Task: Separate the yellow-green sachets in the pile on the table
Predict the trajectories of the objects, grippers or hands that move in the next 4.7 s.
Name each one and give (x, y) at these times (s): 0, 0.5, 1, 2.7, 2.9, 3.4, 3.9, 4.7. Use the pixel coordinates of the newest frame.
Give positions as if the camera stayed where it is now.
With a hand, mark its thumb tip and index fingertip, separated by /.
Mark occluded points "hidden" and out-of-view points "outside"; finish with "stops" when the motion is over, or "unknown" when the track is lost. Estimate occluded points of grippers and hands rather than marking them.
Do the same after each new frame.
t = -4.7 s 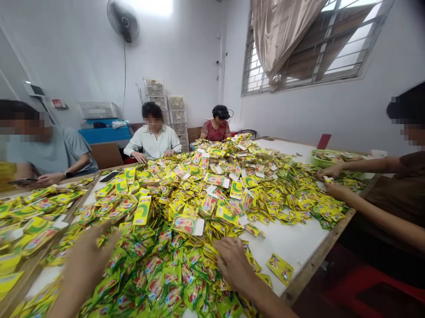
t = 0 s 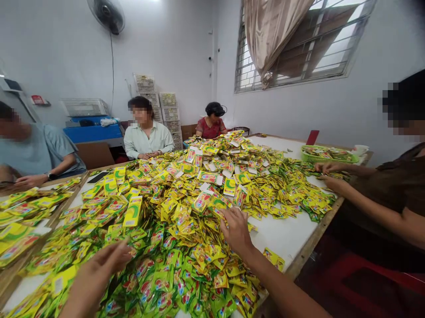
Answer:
small yellow printed carton: (220, 208) (169, 297) (161, 287) (177, 308) (172, 308) (172, 313) (172, 311) (172, 317)
yellow sachet: hidden hidden hidden (204, 262) (198, 264) (189, 276) (181, 280) (185, 280)
left hand: (127, 240)/(127, 242) (170, 289)/(168, 285) (163, 294)/(164, 280) (180, 298)/(181, 289) (174, 295)/(175, 288) (177, 298)/(178, 288) (178, 299)/(177, 284) (178, 301)/(176, 288)
right hand: (224, 222)/(217, 215) (206, 278)/(201, 270) (197, 267)/(199, 265) (205, 261)/(201, 252) (208, 267)/(204, 261) (189, 277)/(209, 277) (185, 280)/(191, 284) (186, 294)/(196, 298)

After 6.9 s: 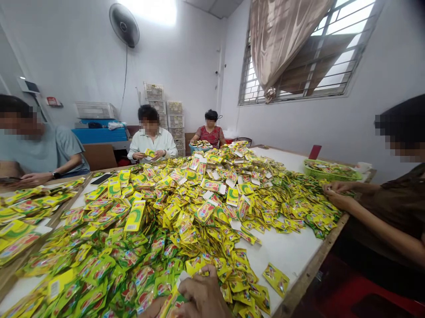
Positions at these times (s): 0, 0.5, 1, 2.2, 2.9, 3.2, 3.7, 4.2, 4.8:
small yellow printed carton: (205, 212) (205, 212) (204, 211) (151, 306) outside outside outside outside outside
green sachet: hidden hidden hidden hidden (180, 292) (185, 305) hidden hidden hidden
yellow sachet: hidden hidden hidden hidden (200, 262) (200, 262) (194, 270) (188, 301) (182, 296)

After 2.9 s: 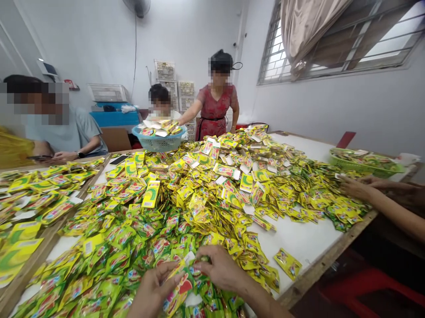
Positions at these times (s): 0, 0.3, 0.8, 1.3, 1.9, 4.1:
small yellow printed carton: (179, 287) (187, 299) (177, 288) (178, 297) (178, 298) hidden
green sachet: (195, 265) (198, 275) hidden hidden hidden hidden
yellow sachet: (214, 240) (214, 240) (208, 248) (202, 273) (196, 268) hidden
left hand: (187, 274)/(190, 269) (192, 285)/(190, 285) (184, 267)/(183, 269) (187, 276)/(188, 274) (190, 283)/(190, 275) (176, 227)/(177, 228)
right hand: (197, 265)/(197, 267) (202, 279)/(202, 263) (207, 248)/(210, 248) (199, 268)/(199, 263) (198, 275)/(199, 262) (203, 225)/(202, 213)

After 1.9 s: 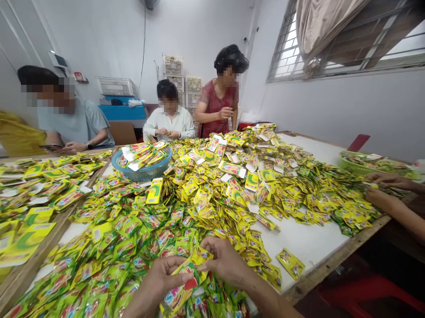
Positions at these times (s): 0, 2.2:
left hand: (194, 274)/(194, 266) (180, 221)/(181, 221)
right hand: (201, 267)/(202, 255) (207, 220)/(206, 208)

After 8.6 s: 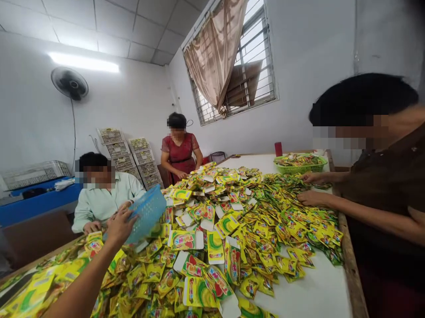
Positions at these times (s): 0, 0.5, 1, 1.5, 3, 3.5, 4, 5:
small yellow printed carton: (185, 239) (185, 239) (185, 239) (185, 239) (185, 239) (189, 242) outside outside
left hand: (137, 214)/(138, 215) (176, 245)/(171, 251) outside outside unknown

